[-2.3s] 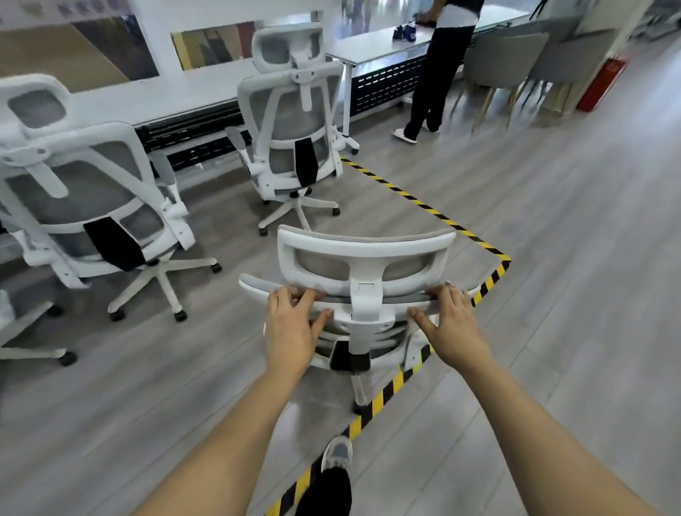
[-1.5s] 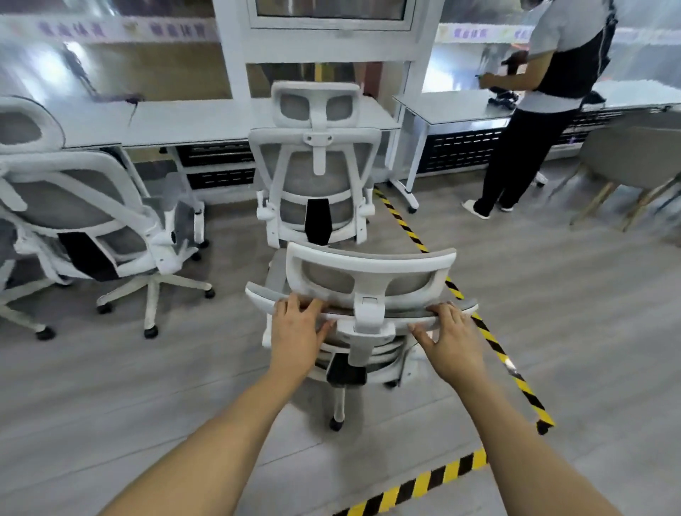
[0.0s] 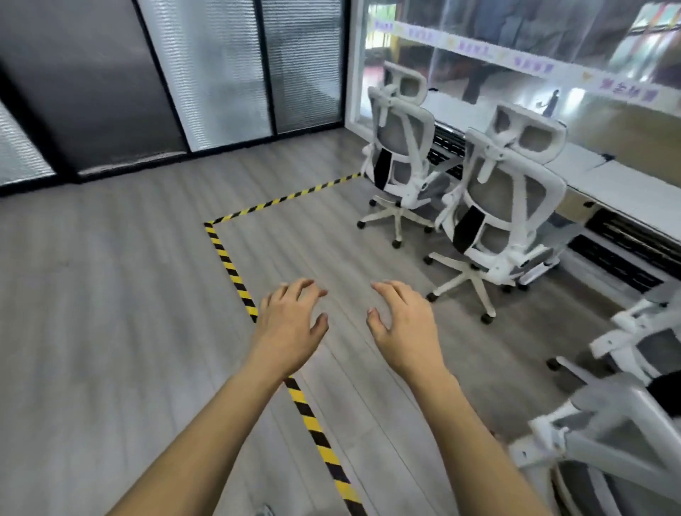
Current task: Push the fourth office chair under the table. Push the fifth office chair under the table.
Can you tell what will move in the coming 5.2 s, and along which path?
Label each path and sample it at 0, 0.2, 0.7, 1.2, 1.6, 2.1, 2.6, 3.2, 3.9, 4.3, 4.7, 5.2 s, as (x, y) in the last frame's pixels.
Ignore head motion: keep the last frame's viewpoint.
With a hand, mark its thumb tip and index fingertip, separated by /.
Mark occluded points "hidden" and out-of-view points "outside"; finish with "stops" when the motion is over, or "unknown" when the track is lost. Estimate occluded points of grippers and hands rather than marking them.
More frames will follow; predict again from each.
left hand: (325, 310)/(324, 288) (223, 278)/(224, 256) (13, 241)/(9, 225) outside outside outside outside outside outside outside outside outside
right hand: (373, 309)/(374, 285) (266, 273)/(268, 249) (66, 226)/(67, 210) outside outside outside outside outside outside outside outside outside

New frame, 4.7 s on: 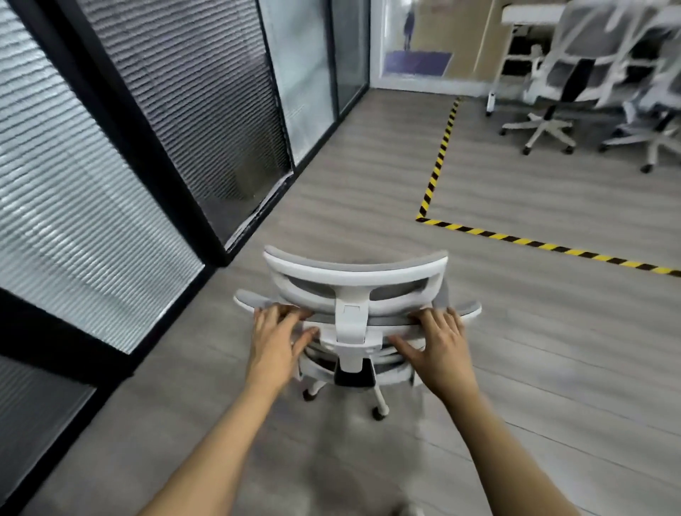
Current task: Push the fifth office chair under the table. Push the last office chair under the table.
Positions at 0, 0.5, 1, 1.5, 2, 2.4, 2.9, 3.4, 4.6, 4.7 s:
white office chair with gray mesh: (356, 330) (505, 275) (619, 227) outside outside outside outside outside stops
left hand: (324, 324)/(319, 309) (527, 219)/(521, 210) (671, 140)/(665, 137) outside outside outside outside outside outside outside
right hand: (404, 333)/(424, 322) (593, 246)/(616, 244) outside outside outside outside outside outside outside outside

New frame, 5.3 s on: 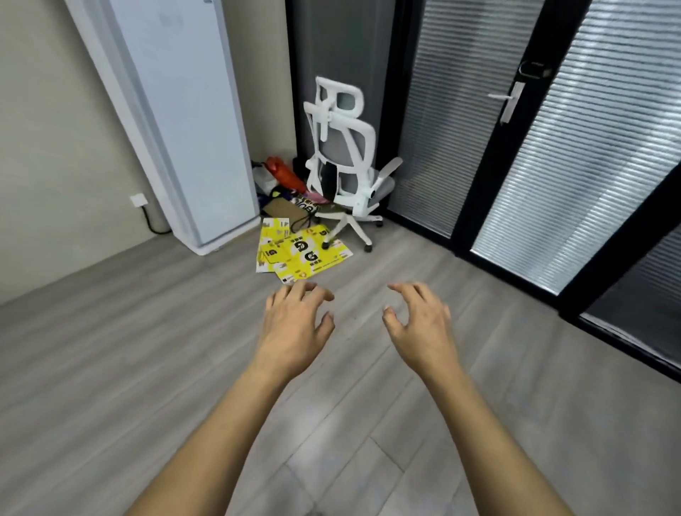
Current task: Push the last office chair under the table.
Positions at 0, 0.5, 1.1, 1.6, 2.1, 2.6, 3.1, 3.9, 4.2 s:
white office chair with gray mesh: (344, 162) (344, 162) (344, 162) (338, 158) (339, 164) (350, 190) (372, 237) (498, 458) outside
left hand: (329, 310)/(330, 296) (317, 165)/(319, 163) (299, 106)/(301, 109) (316, 99)/(318, 99) (316, 110)/(317, 110) (326, 126)/(331, 126) (360, 166)/(370, 169) (525, 369)/(545, 380) outside
right hand: (388, 306)/(390, 285) (354, 167)/(357, 158) (331, 110)/(334, 107) (339, 110)/(349, 113) (335, 114)/(345, 120) (329, 139)/(336, 148) (344, 187)/(346, 201) (483, 437)/(493, 495) outside

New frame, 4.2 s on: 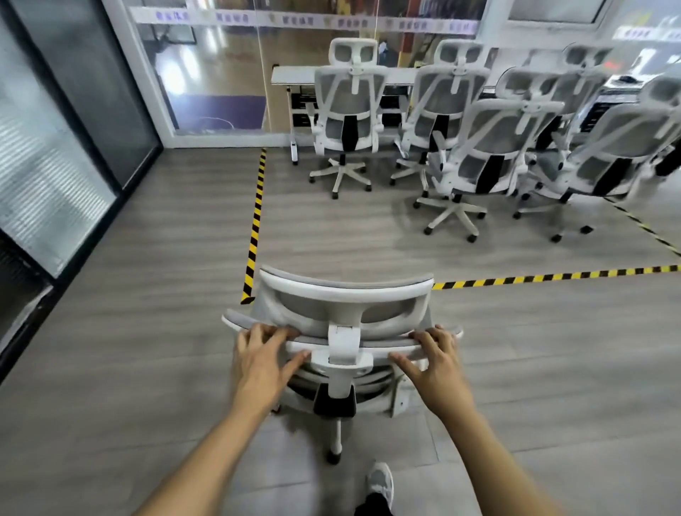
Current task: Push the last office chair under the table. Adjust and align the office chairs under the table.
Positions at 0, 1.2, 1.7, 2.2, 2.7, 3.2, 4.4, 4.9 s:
white office chair with gray mesh: (340, 356) (389, 157) (392, 139) (379, 127) stops
left hand: (307, 349)/(296, 335) (375, 139)/(372, 134) (375, 126)/(377, 117) (351, 81)/(352, 79) (309, 68)/(311, 65) (305, 54)/(306, 54) (326, 68)/(328, 67) (319, 62)/(320, 65)
right hand: (394, 355)/(408, 341) (418, 134)/(425, 135) (419, 121)/(424, 122) (397, 52)/(399, 50) (337, 63)/(339, 59) (333, 54)/(335, 52) (350, 63)/(362, 63) (343, 63)/(354, 64)

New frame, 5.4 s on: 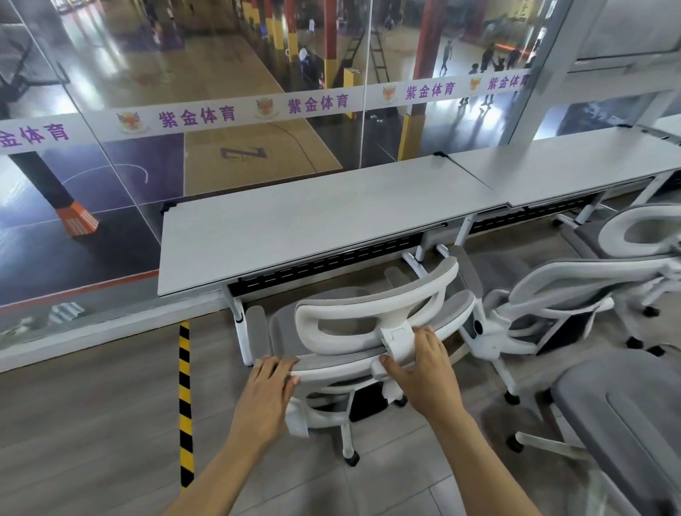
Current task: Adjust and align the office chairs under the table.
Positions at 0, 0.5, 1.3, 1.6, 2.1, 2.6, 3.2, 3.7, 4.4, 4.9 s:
white office chair with gray mesh: (362, 360) (354, 351) (333, 346) stops
white office chair with gray mesh: (564, 298) (564, 298) (564, 298) (564, 298) (564, 298) (564, 298) (577, 289) (573, 282) (580, 279) (582, 276)
left hand: (296, 375)/(298, 363) (291, 374)/(295, 360) (425, 377)/(433, 363) (467, 337)/(473, 321) (514, 285)/(519, 269) (565, 254)/(562, 243) (606, 267)/(596, 257) (618, 259)/(607, 248) (620, 256)/(609, 245) (630, 253)/(617, 244)
right hand: (382, 357)/(408, 334) (380, 358)/(404, 335) (491, 381)/(508, 359) (508, 330)/(521, 313) (543, 275)/(552, 260) (605, 241)/(606, 228) outside outside outside outside

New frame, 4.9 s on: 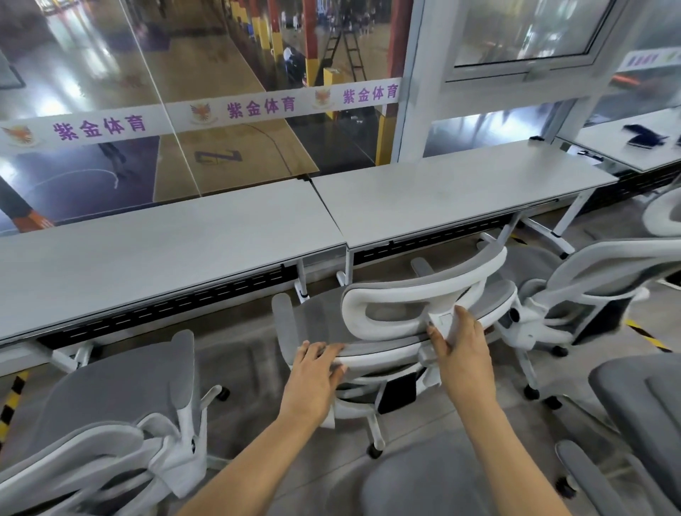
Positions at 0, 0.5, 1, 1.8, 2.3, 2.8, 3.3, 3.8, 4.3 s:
white office chair with gray mesh: (399, 346) (389, 342) (384, 336) (395, 353) stops
left hand: (343, 363)/(342, 343) (343, 368)/(341, 346) (374, 409)/(384, 380) outside unknown
right hand: (436, 327)/(458, 306) (456, 345)/(475, 321) (502, 446)/(529, 416) outside outside unknown

